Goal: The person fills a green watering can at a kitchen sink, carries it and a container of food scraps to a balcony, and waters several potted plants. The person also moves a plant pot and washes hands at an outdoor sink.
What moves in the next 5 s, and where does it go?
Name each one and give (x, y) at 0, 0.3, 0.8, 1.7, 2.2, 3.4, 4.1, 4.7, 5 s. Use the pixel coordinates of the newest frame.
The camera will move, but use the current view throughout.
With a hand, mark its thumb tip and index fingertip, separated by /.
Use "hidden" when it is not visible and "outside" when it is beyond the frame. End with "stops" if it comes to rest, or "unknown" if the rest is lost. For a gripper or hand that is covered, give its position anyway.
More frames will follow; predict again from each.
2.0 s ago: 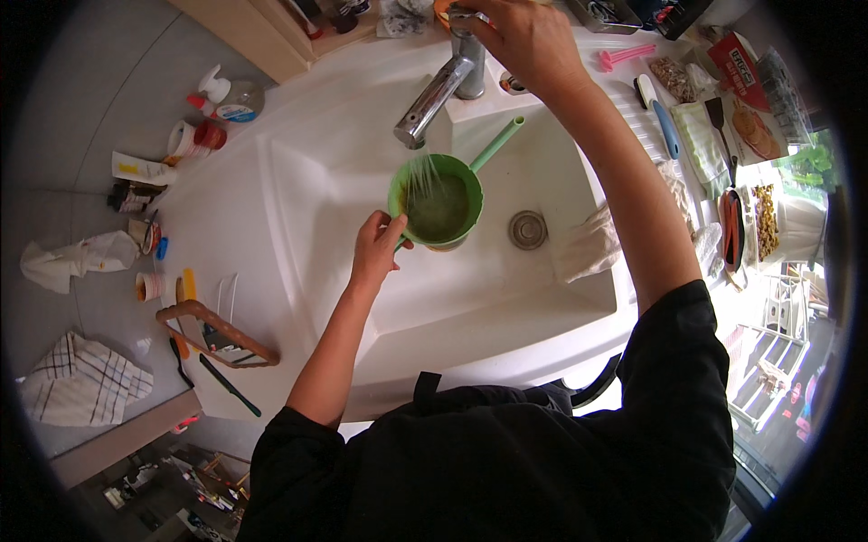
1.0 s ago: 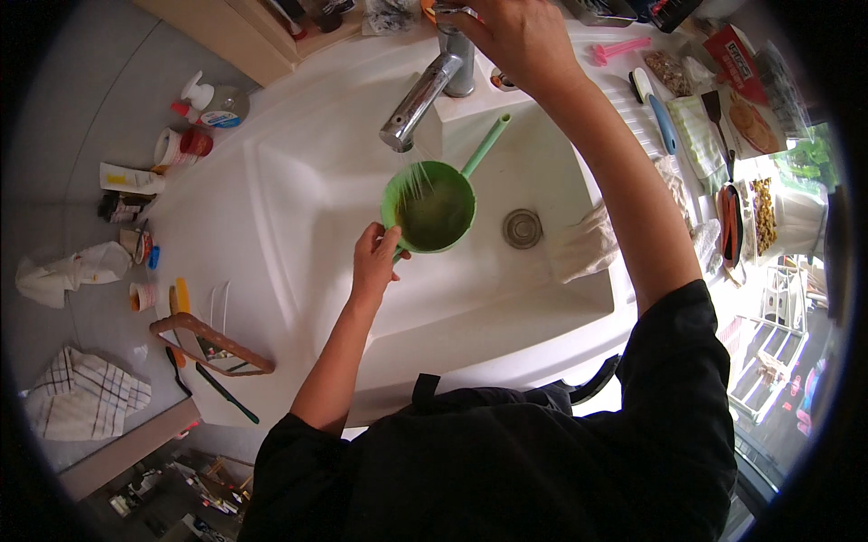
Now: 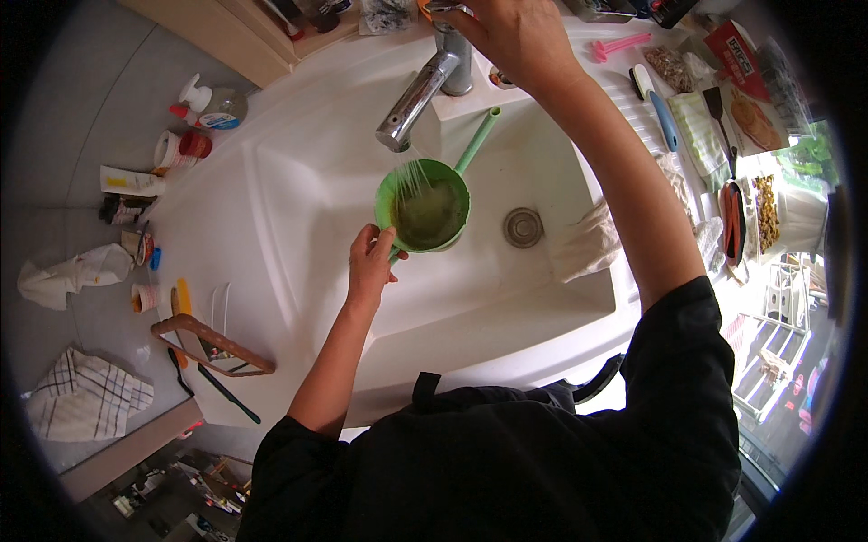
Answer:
green watering can: (423, 205) (428, 207) (432, 203) (428, 201) (424, 199) (422, 196) (421, 197) (422, 206) (422, 253)
chrome faucet lever: (443, 9) (443, 10) (446, 9) (444, 10) (445, 10) (443, 15) (445, 19) (452, 26) (452, 26)
left hand: (391, 230)/(393, 239) (396, 229)/(398, 240) (399, 227)/(399, 236) (395, 223)/(395, 233) (391, 219)/(388, 229) (388, 218)/(387, 229) (387, 218)/(385, 229) (388, 232)/(386, 244) (378, 283)/(384, 285)
right hand: (450, 9)/outside (453, 9)/outside (452, 9)/outside (453, 9)/outside (454, 9)/outside (453, 10)/outside (450, 20)/(468, 8) (503, 106)/(491, 59) (586, 322)/(595, 308)

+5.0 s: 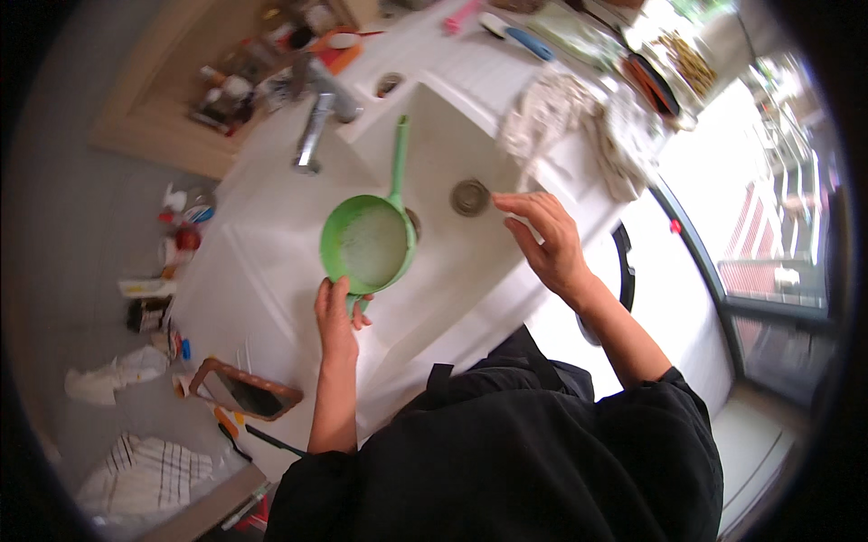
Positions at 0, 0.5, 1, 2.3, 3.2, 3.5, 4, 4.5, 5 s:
green watering can: (369, 243) (397, 277) (509, 397) (526, 445) (482, 400) (500, 396) (504, 395) (510, 392) (542, 398)
white bin of food scraps: hidden (548, 381) (548, 381) (548, 381) (548, 381) (548, 381) (548, 381) (540, 370) (559, 404)
red-framed eyeglasses: hidden hidden hidden outside (321, 421) (321, 421) (321, 421) hidden hidden
left hand: (344, 278)/(353, 281) (352, 316)/(362, 304) (441, 423)/(450, 404) (489, 463)/(485, 452) (454, 406)/(446, 409) (470, 403)/(465, 403) (485, 407)/(483, 403) (502, 403)/(497, 397) (530, 413)/(527, 406)
right hand: (513, 223)/(506, 203) (598, 407)/(579, 410) (561, 484)/(561, 476) outside (377, 460)/(373, 445) (493, 456)/(486, 450) (535, 422)/(534, 419) (547, 393)/(546, 393) (548, 429)/(543, 429)

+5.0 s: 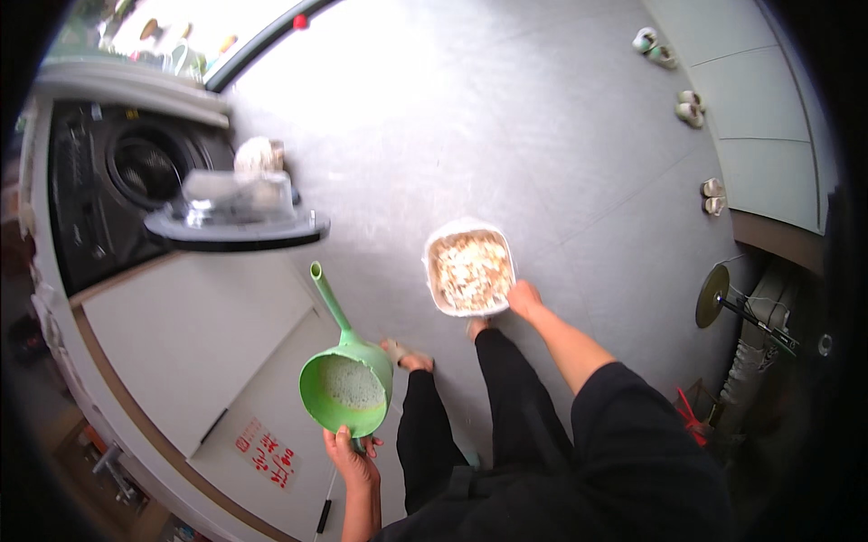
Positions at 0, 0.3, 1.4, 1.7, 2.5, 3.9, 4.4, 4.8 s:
green watering can: (347, 385) (333, 351) outside outside outside outside outside outside
white bin of food scraps: (469, 268) (560, 251) (603, 11) outside outside outside stops
left hand: (341, 428)/(344, 417) (326, 420)/(333, 398) outside outside outside outside outside outside
right hand: (512, 290)/(513, 293) (592, 290)/(588, 295) (638, 49)/(635, 57) outside outside unknown

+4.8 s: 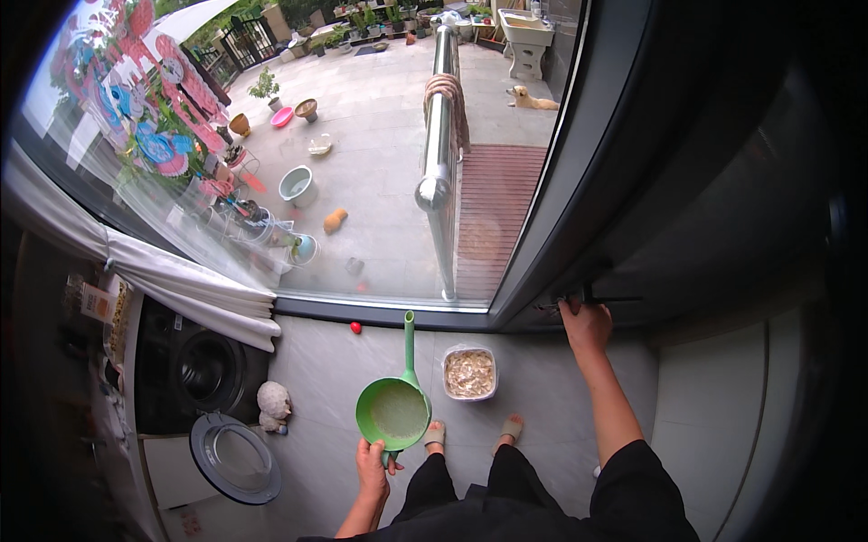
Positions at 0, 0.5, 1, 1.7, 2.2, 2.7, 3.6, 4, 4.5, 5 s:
green watering can: (393, 412) (392, 411) (384, 408) (376, 414) (387, 410) (427, 417) (535, 358) (577, 289) (555, 281) (592, 262)
white bin of food scraps: (469, 373) (469, 373) (469, 373) (469, 373) (469, 373) (481, 369) (569, 368) (624, 307) (625, 260) (623, 264)
dark-framed door with lever handle: (692, 230) (692, 230) (704, 222) (693, 324) (702, 404) (712, 370) stops
left hand: (380, 442)/(385, 439) (377, 442)/(380, 439) (372, 438)/(377, 434) (362, 439)/(367, 436) (369, 429)/(374, 427) (413, 429)/(413, 425) (514, 372)/(516, 368) (562, 297)/(562, 294) (557, 285)/(548, 285) (589, 266)/(586, 268)
right hand: (566, 304)/(577, 311) (575, 306)/(579, 314) (619, 283)/(618, 300) (627, 371)/(625, 378) (613, 488)/(617, 483) (493, 392)/(500, 392) (560, 410)/(555, 413) (614, 343)/(607, 350) (623, 283)/(618, 285) (631, 339)/(634, 340)

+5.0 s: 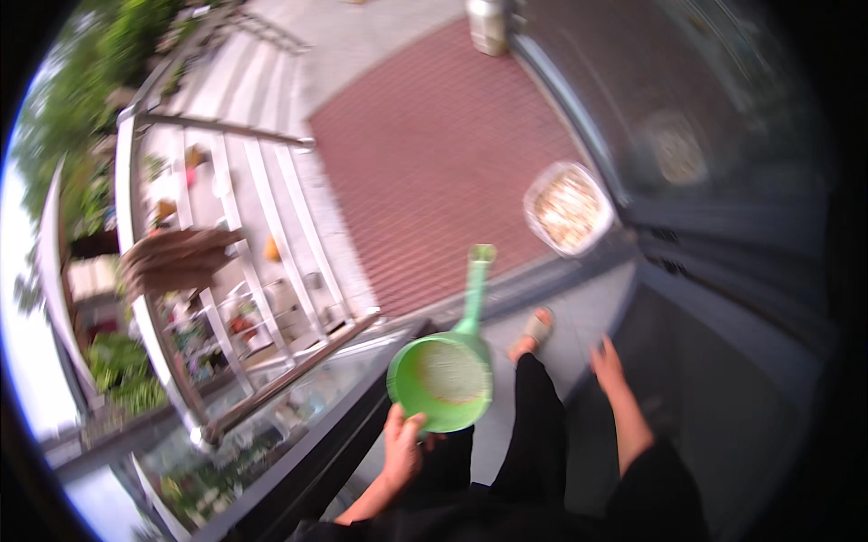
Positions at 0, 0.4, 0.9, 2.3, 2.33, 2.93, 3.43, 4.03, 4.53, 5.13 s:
green watering can: (441, 381) (448, 376) (381, 299) (298, 22) (305, 19) (346, 13) (363, 63) (320, 62) (236, 28) outside
white bin of food scraps: (568, 209) (568, 209) (568, 209) (568, 209) (568, 209) (568, 209) (567, 219) (537, 175) outside outside
dark-framed door with lever handle: (705, 406) (705, 406) (705, 406) (658, 455) (645, 463) (576, 466) (576, 466) (576, 466) hidden hidden
left hand: (421, 415)/(425, 406) (415, 416)/(420, 411) (357, 367)/(369, 358) (264, 46)/(277, 51) (269, 41)/(282, 48) (307, 21)/(317, 31) (329, 64)/(340, 77) (292, 72)/(302, 76) (216, 44)/(221, 47) outside
right hand: (596, 350)/(606, 338) (585, 476)/(592, 465) (591, 419)/(597, 408) (512, 324)/(514, 328) (508, 352)/(509, 357) (497, 291)/(493, 294) (539, 237)/(529, 236) (517, 209)/(523, 216) (435, 4)/(441, 14) outside

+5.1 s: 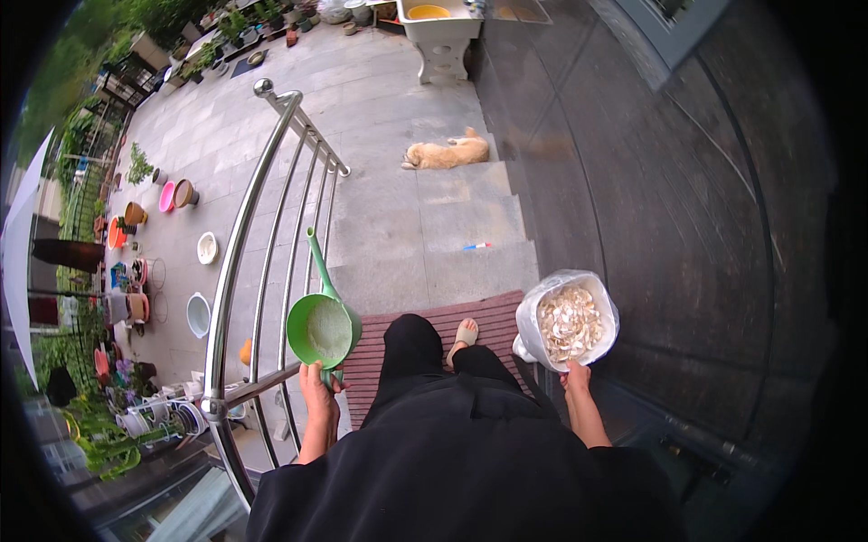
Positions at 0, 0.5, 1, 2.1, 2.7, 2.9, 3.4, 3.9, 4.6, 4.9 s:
green watering can: (323, 329) (302, 231) (290, 168) (304, 72) (310, 54) (304, 56) (272, 57) (241, 58) (204, 65) (196, 66)
white bin of food scraps: (568, 321) (550, 260) (498, 170) (432, 98) (414, 61) (410, 56) (367, 46) (310, 26) (267, 38) (245, 40)
left hand: (319, 362)/(324, 356) (298, 257)/(303, 255) (287, 186)/(291, 187) (300, 82)/(302, 84) (310, 61)/(313, 64) (305, 62)/(308, 65) (273, 60)/(275, 62) (243, 58)/(245, 60) (205, 65)/(207, 67) (196, 65)/(198, 66)
right hand: (568, 363)/(565, 364) (550, 291)/(548, 293) (511, 200)/(508, 203) (441, 116)/(439, 119) (420, 69)/(421, 73) (413, 64)/(413, 68) (372, 51)/(372, 53) (316, 29)/(316, 31) (272, 39)/(272, 41) (251, 40)/(252, 42)

